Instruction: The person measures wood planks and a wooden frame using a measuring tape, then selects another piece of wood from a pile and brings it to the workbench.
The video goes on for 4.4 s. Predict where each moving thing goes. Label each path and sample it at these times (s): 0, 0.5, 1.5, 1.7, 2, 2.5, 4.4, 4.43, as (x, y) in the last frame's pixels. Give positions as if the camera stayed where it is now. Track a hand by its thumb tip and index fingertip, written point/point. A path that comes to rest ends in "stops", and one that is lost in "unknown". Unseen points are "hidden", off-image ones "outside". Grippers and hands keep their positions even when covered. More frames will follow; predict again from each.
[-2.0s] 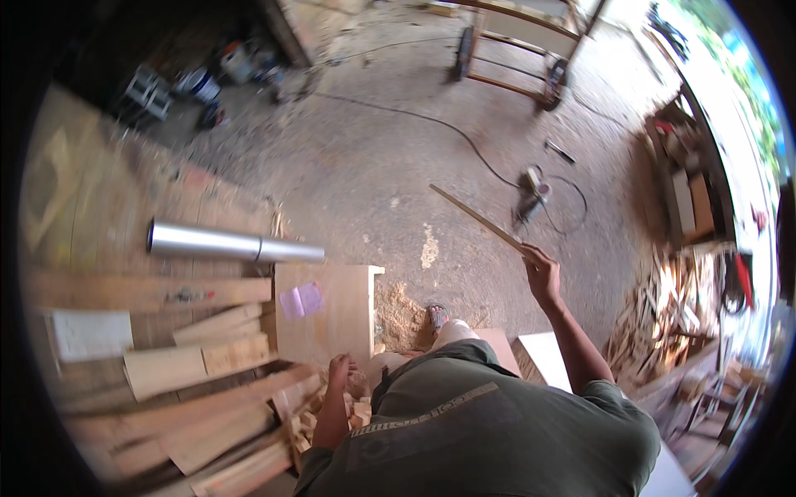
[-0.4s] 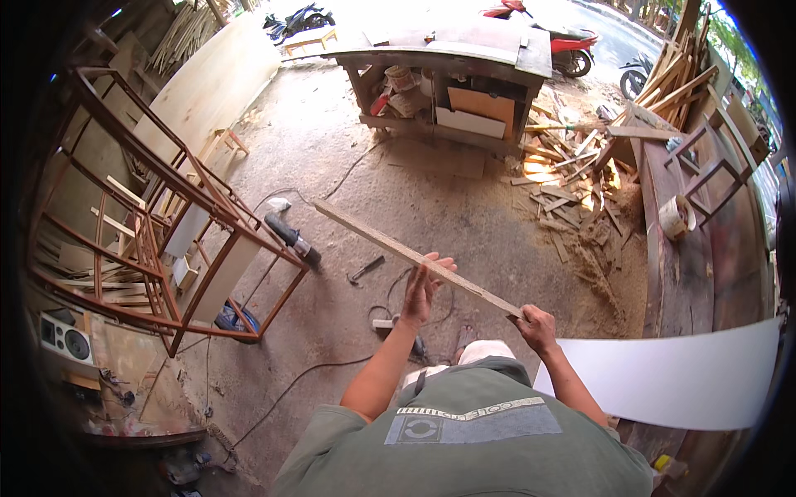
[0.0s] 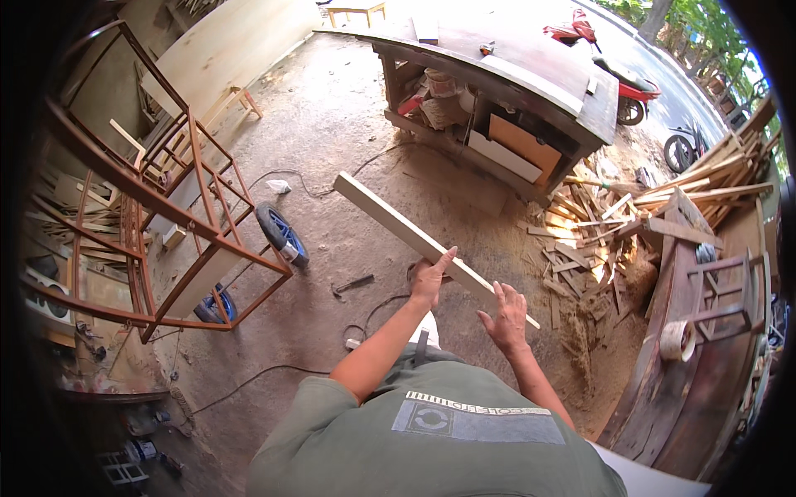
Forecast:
narrow white-faced wood strip: (435, 252) (509, 163) (561, 108) (552, 94) (533, 80) (525, 80) stops
orange and black tape measure: (486, 50) (486, 50) (479, 55) (489, 31) stops
left hand: (453, 251)/(450, 255) (499, 154)/(495, 168) (483, 54)/(471, 53) (491, 38)/(481, 35) (475, 49)/(480, 59) (456, 128)/(460, 135) (519, 100)/(520, 84) (520, 99)/(521, 84)
right hand: (482, 315)/(498, 283) (531, 196)/(539, 178) (571, 118)/(577, 112) (561, 103)/(567, 98) (539, 85)/(544, 83) (529, 85)/(535, 84) stops

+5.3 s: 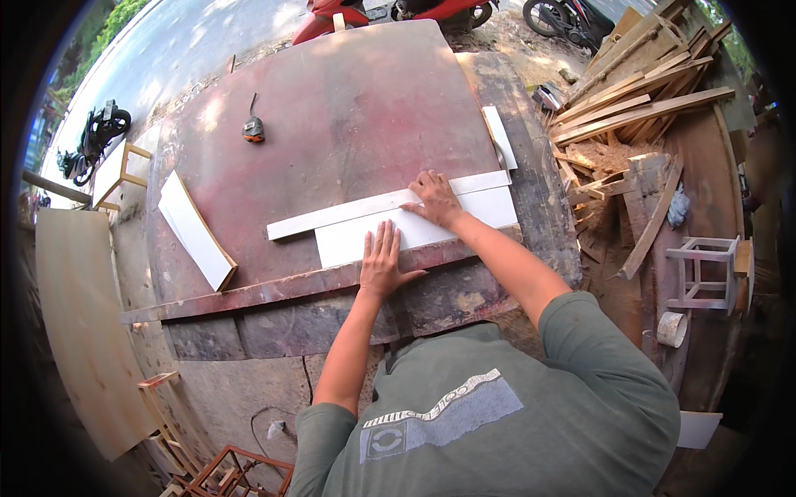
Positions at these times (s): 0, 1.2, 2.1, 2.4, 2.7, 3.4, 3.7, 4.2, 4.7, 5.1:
narrow white-faced wood strip: (392, 200) (400, 262) (455, 256) (448, 258) (445, 262) (445, 262) (444, 262) (445, 262) (476, 255) (482, 255)
wide white board: (417, 227) (431, 304) (431, 304) (431, 304) (432, 303) (430, 301) (431, 299) (433, 295) (464, 286) (468, 286)
orange and black tape measure: (254, 130) (254, 130) (254, 130) (254, 130) (254, 130) (254, 130) (254, 130) (254, 130) (254, 130) (253, 183)
reddish sliding saw table top with fence: (323, 162) (324, 206) (328, 196) stops
left hand: (423, 273)/(395, 230) (365, 355)/(343, 347) (347, 276)/(338, 264) (324, 289)/(312, 283) (337, 312)/(326, 296) (338, 312)/(329, 294) (345, 306)/(329, 295) (345, 306)/(329, 296) (368, 294)/(358, 280) (265, 199)/(271, 177)
right hand: (404, 207)/(414, 190) (431, 273)/(441, 261) (449, 272)/(454, 263) (407, 275)/(410, 255) (406, 278)/(410, 261) (401, 276)/(405, 261) (401, 280)/(406, 263) (403, 281)/(409, 263) (438, 273)/(444, 255) (456, 320)/(466, 294)

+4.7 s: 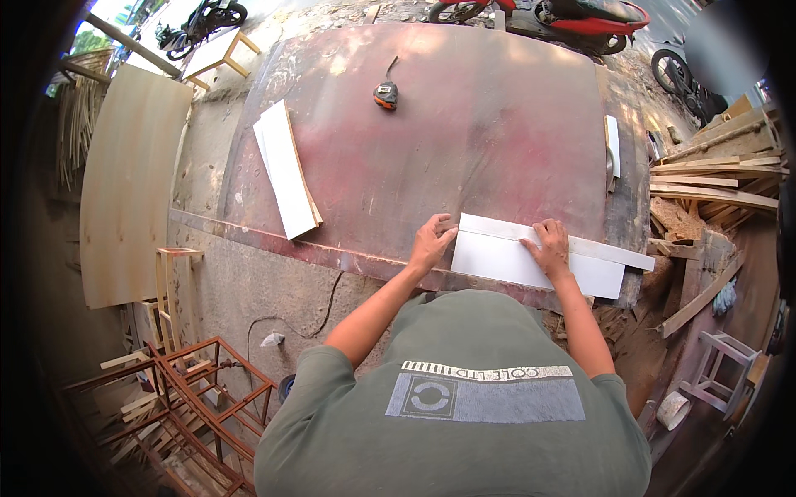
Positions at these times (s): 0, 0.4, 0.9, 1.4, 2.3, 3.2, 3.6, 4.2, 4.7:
narrow white-faced wood strip: (560, 240) (565, 242) (565, 242) (565, 242) (565, 242) (557, 238) (559, 239) (546, 235) (539, 236)
wide white board: (539, 263) (541, 265) (541, 265) (541, 265) (541, 265) (539, 264) (539, 265) (524, 260) (518, 260)
orange and black tape measure: (386, 94) (385, 91) (380, 125) (483, 271) (413, 291) (394, 278) (376, 275) (372, 271) (363, 267)
left hand: (455, 231)/(448, 216) (385, 112)/(397, 96) (374, 137)/(375, 118) (469, 276)/(485, 249) (429, 293)/(421, 288) (423, 270)/(403, 273) (405, 270)/(389, 270) (403, 269)/(384, 271) (393, 264)/(375, 262)
right hand: (523, 241)/(534, 226) (524, 289)/(542, 267) (528, 298)/(547, 284) (492, 274)/(496, 256) (596, 295)/(593, 302) (481, 239)/(490, 208) (499, 252)/(513, 211) (492, 257)/(500, 221) (489, 257)/(497, 221)

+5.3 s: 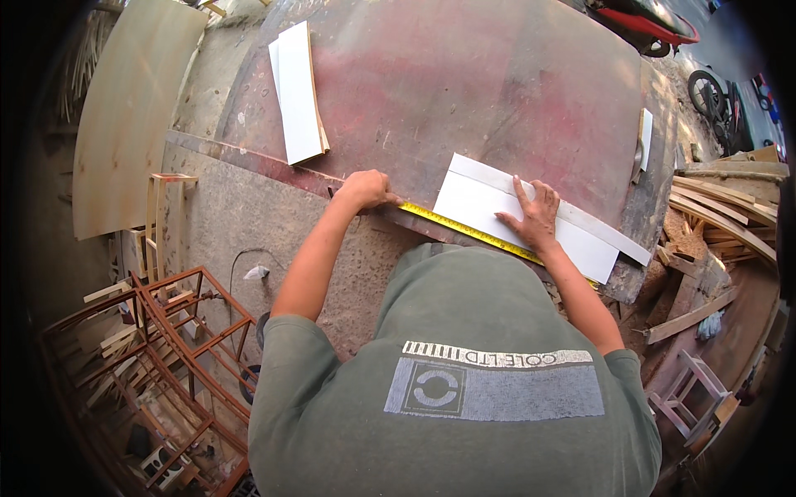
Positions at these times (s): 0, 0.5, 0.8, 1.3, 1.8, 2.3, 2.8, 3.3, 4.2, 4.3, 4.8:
narrow white-faced wood strip: (555, 206) (556, 204) (557, 205) (559, 204) (559, 204) (559, 206) (557, 206) (557, 208) (576, 164) (578, 155) (565, 124)
wide white board: (529, 226) (529, 224) (529, 225) (530, 223) (528, 223) (529, 225) (528, 226) (529, 229) (549, 182) (552, 173) (560, 147)
orange and black tape measure: (369, 198) (369, 199) (370, 199) (369, 198) (367, 198) (366, 203) (405, 237) (423, 12) stops
reddish sliding saw table top with fence: (443, 99) (443, 99) (443, 99) (443, 99) (443, 99) (443, 99) (443, 99) (443, 99) (472, 76) (474, 72) (479, 61)
left hand: (400, 204)/(380, 197) (401, 204)/(378, 199) (403, 204)/(382, 198) (402, 205)/(382, 197) (403, 206)/(383, 198) (403, 205)/(382, 198) (428, 259)/(416, 228) (439, 226)/(435, 162) (488, 210)/(490, 155) (493, 201)/(494, 147) (502, 173)/(502, 121)
right hand: (500, 216)/(518, 180) (501, 216)/(520, 178) (501, 216)/(530, 178) (502, 216)/(530, 179) (504, 217)/(530, 181) (503, 216)/(531, 181) (495, 215)/(525, 179) (495, 214)/(526, 180) (516, 165)/(544, 134) (519, 157)/(547, 128) (526, 130)/(551, 104)

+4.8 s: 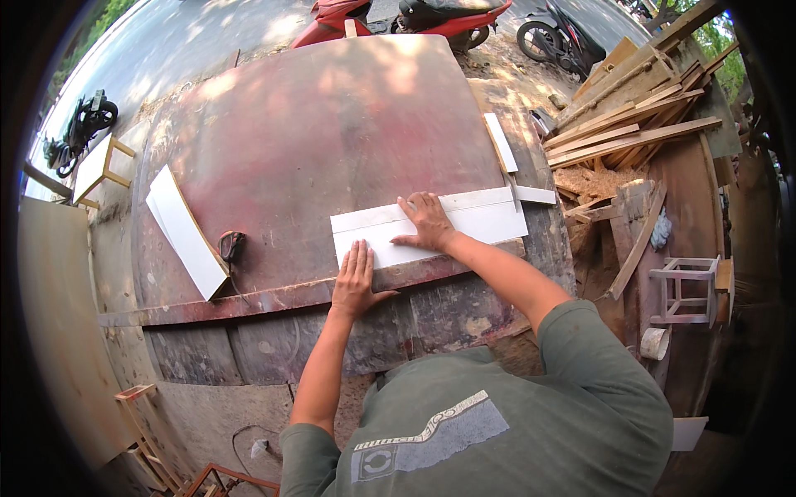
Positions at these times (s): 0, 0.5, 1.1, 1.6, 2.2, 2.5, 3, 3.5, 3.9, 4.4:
narrow white-faced wood strip: (425, 206) (418, 191) (413, 177) (432, 254) (439, 301) stops
wide white board: (432, 235) (426, 220) (421, 206) (438, 284) (444, 330) stops
orange and black tape measure: (231, 246) (231, 246) (231, 246) (231, 246) (253, 352) (371, 438) (442, 417) (328, 413) (317, 396) (314, 392)
reddish sliding saw table top with fence: (323, 168) (323, 158) (313, 144) (314, 188) (321, 224) stops
left hand: (395, 294)/(367, 249) (386, 275)/(361, 233) (348, 270)/(305, 238) (361, 336)/(327, 316) (261, 345)/(236, 327) (349, 403)/(362, 390) (448, 401)/(416, 356) (337, 382)/(330, 386) (337, 367)/(323, 374) (339, 368)/(325, 372)
right hand: (393, 242)/(402, 199) (386, 225)/(396, 185) (376, 209)/(386, 170) (402, 286)/(411, 244) (413, 335)/(417, 299) (406, 400)/(390, 362) (418, 387)/(420, 375) (539, 305)/(539, 307) (530, 300)/(529, 300) (533, 298)/(531, 300)

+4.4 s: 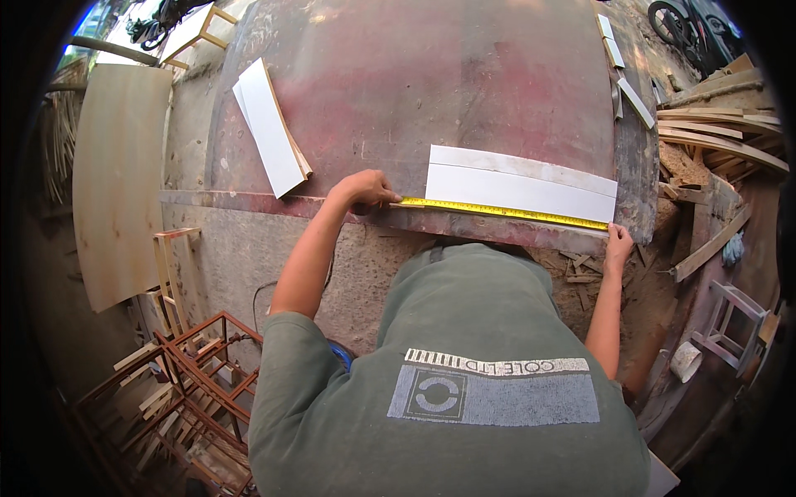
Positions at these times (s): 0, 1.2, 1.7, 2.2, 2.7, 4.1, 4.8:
narrow white-faced wood strip: (525, 166) (525, 166) (526, 167) (526, 166) (525, 167) (526, 171) (530, 110)
wide white board: (521, 195) (521, 195) (521, 199) (520, 197) (520, 202) (520, 204) (528, 141)
orange and black tape measure: (366, 201) (353, 191) (336, 168) stops
reddish sliding saw table top with fence: (423, 89) (423, 89) (423, 89) (423, 89) (423, 89) (428, 99) (431, 58)
left hand: (399, 201)/(383, 205) (386, 178)/(374, 188) (369, 154)/(350, 147) (430, 222)/(420, 194) (422, 237)/(417, 204) (443, 242)/(440, 191) (460, 177)/(450, 125)
right hand: (611, 222)/(609, 225) (515, 180)/(524, 168) (495, 176)/(510, 151) (494, 177)/(510, 153) (489, 178)/(505, 155) (491, 181)/(508, 157) (496, 114)/(512, 96)

